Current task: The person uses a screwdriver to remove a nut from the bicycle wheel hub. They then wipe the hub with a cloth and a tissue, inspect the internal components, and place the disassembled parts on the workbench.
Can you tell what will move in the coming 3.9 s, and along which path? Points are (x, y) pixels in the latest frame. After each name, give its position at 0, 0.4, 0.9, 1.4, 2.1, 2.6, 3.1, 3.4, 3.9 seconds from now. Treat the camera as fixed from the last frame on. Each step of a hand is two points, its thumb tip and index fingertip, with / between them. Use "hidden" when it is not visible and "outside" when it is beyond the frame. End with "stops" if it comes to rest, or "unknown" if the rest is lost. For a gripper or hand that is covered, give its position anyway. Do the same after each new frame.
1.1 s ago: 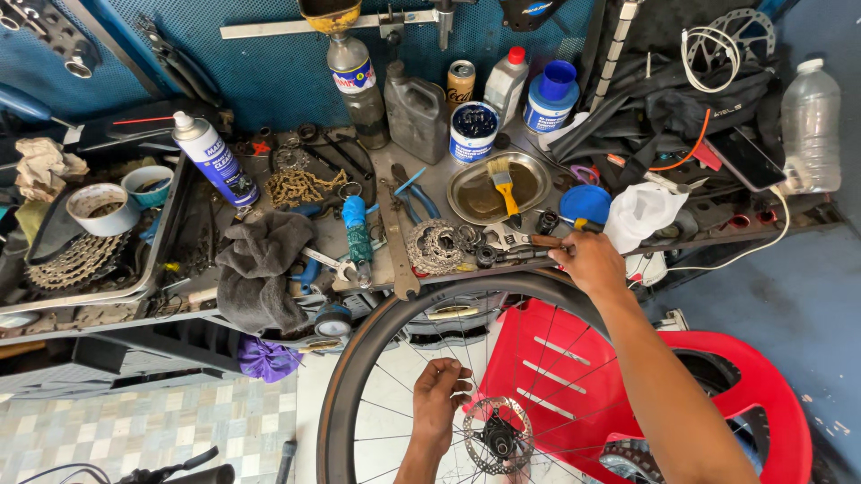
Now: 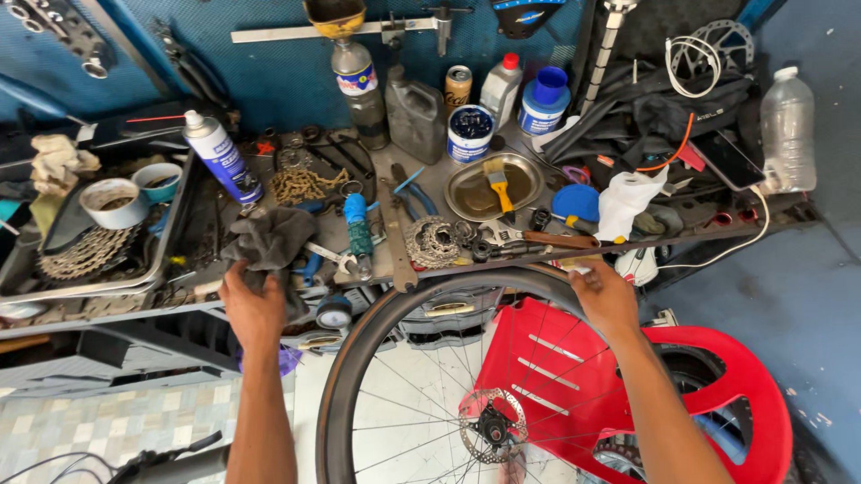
dark gray cloth: (269, 249) (266, 252) (217, 262) (231, 368) outside outside outside outside outside
black freehub body: (540, 219) (542, 221) (590, 212) (592, 370) outside outside outside (647, 467) (497, 244)
left hand: (273, 279)/(245, 263) (270, 282)/(251, 270) (146, 255)/(134, 262) (126, 382)/(140, 372) outside/(311, 471) (334, 476)/(342, 467) (339, 477)/(348, 472) stops
right hand: (573, 277)/(580, 266) (532, 233)/(554, 214) (570, 222)/(588, 207) (565, 372)/(599, 334) outside outside outside (622, 444)/(641, 394) (507, 246)/(495, 221)

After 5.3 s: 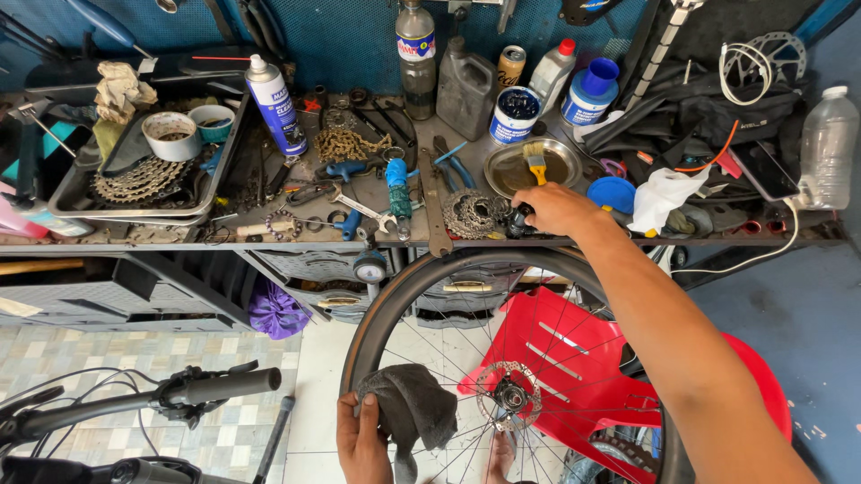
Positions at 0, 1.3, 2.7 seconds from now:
dark gray cloth: (410, 407) (410, 407) (506, 482)
black freehub body: (519, 218) (520, 219) (527, 449)
left hand: (368, 395)/(370, 395) (369, 393)/(374, 395) (521, 460)/(511, 437)
right hand: (527, 223)/(516, 205) (528, 224)/(517, 207) (555, 459)/(525, 410)

